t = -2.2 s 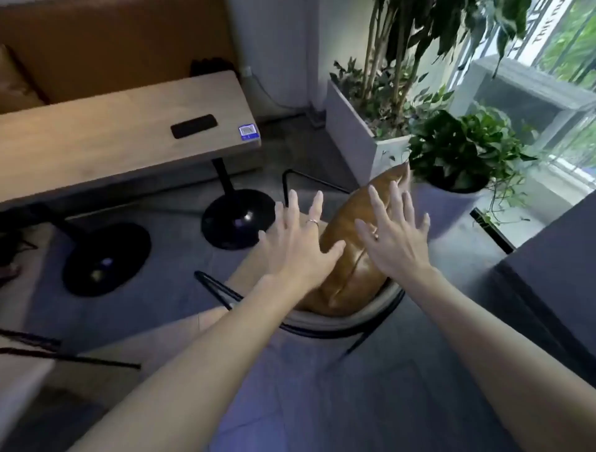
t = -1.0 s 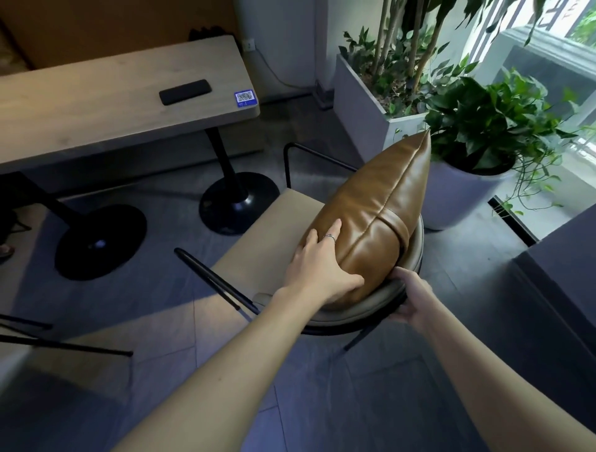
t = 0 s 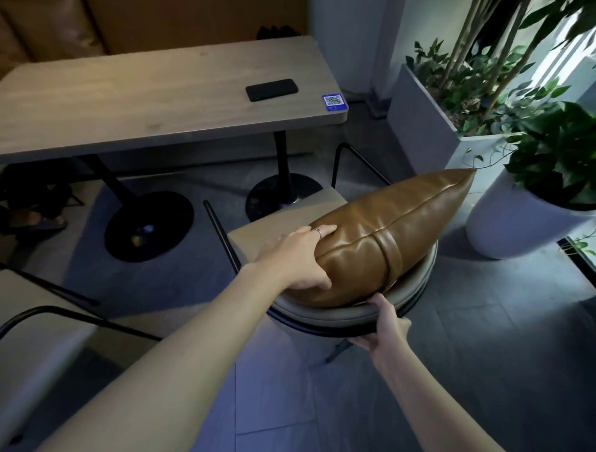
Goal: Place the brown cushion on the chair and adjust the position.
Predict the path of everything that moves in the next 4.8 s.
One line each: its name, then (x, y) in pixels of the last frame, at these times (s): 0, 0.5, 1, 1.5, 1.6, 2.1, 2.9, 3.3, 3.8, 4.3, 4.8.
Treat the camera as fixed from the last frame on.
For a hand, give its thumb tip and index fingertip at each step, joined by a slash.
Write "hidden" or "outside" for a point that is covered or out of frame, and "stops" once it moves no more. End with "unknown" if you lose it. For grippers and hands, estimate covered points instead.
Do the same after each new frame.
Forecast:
brown leather cushion: (377, 238) (356, 271) (294, 322) (281, 332) (282, 331) (278, 334) (282, 313) (291, 271) (290, 227) (285, 204) (282, 196)
beige chair with black metal frame: (331, 280) (325, 308) (301, 375) (284, 401) (283, 405) (287, 404) (290, 374) (294, 327) (294, 281) (289, 255) (285, 247)
left hand: (331, 285)/(334, 222) (292, 313)/(311, 250) (245, 352)/(251, 284) (200, 430)/(186, 399) (197, 435)/(177, 423) (218, 395)/(208, 383) (227, 368)/(214, 355) (243, 317)/(230, 315) (247, 269)/(222, 270) (246, 242)/(225, 233) (243, 233)/(211, 231)
right hand: (363, 298)/(381, 309) (333, 335)/(356, 349) (251, 392)/(276, 406) (292, 409)/(312, 410) (308, 407)/(318, 410) (337, 384)/(378, 357) (341, 356)/(367, 335) (344, 303)/(370, 287) (339, 256)/(365, 246) (333, 231)/(358, 224) (330, 221)/(354, 209)

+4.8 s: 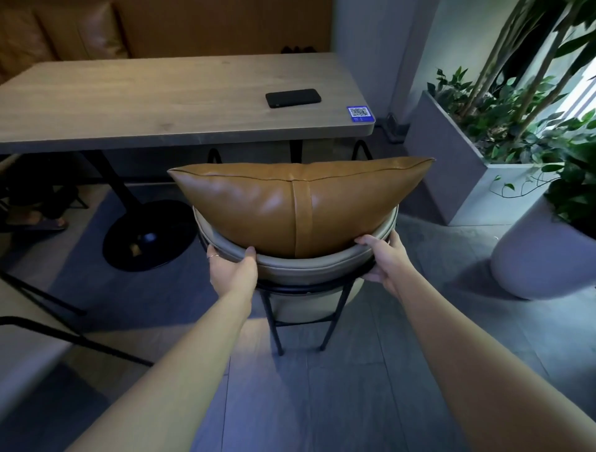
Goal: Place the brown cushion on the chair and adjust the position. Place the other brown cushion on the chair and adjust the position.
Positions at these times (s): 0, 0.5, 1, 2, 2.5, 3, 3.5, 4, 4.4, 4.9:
brown leather cushion: (300, 205) (301, 202) (289, 202) (267, 200) (269, 199) (268, 199) (296, 198) (288, 203) stops
beige chair with black metal frame: (298, 267) (275, 273) (278, 273) (273, 268) (277, 267) (279, 267) (294, 258) stops
left hand: (249, 247)/(212, 243) (388, 230)/(368, 172) (378, 252)/(366, 173) (349, 258)/(351, 175) (356, 253)/(357, 173) (358, 252)/(360, 173) (347, 178)/(324, 163) unknown
right hand: (353, 240)/(379, 229) (356, 238)/(388, 227) (367, 234)/(382, 229) (353, 232)/(372, 226) (356, 229)/(375, 223) (360, 230)/(379, 224) (371, 195)/(376, 203) unknown

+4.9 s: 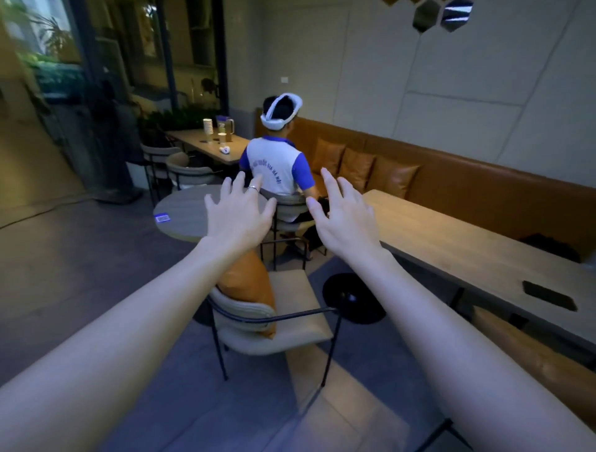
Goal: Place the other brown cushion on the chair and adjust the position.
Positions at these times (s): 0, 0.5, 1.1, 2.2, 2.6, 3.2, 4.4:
brown leather cushion: (247, 284) (247, 284) (235, 273) (245, 281) (249, 284) (255, 288) (314, 286)
beige chair with black metal frame: (270, 317) (270, 317) (255, 297) (249, 313) (241, 319) (242, 318) (300, 315)
left hand: (271, 197)/(257, 172) (231, 217)/(218, 205) (236, 239)/(214, 237) (236, 244)/(226, 252) (235, 244)/(227, 253) (237, 245)/(228, 256) (287, 243)/(272, 256)
right hand: (311, 195)/(325, 167) (249, 222)/(260, 208) (224, 257)/(242, 243) (219, 259)/(244, 257) (238, 281)/(252, 283) (219, 289)/(236, 306) (300, 290)/(318, 294)

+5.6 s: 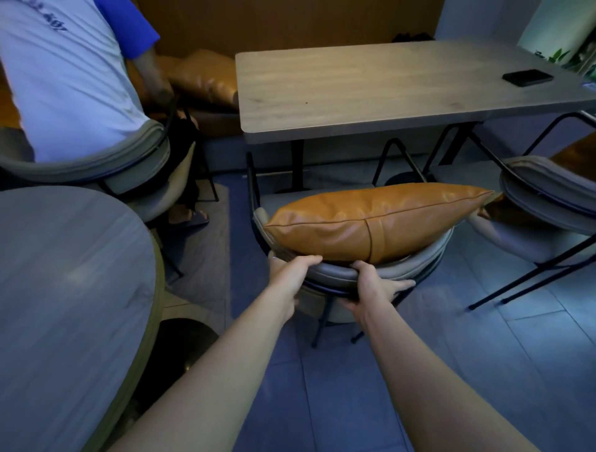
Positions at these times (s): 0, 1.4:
left hand: (320, 256)/(278, 255) (310, 256)/(266, 236)
right hand: (352, 265)/(411, 285) (356, 263)/(400, 270)

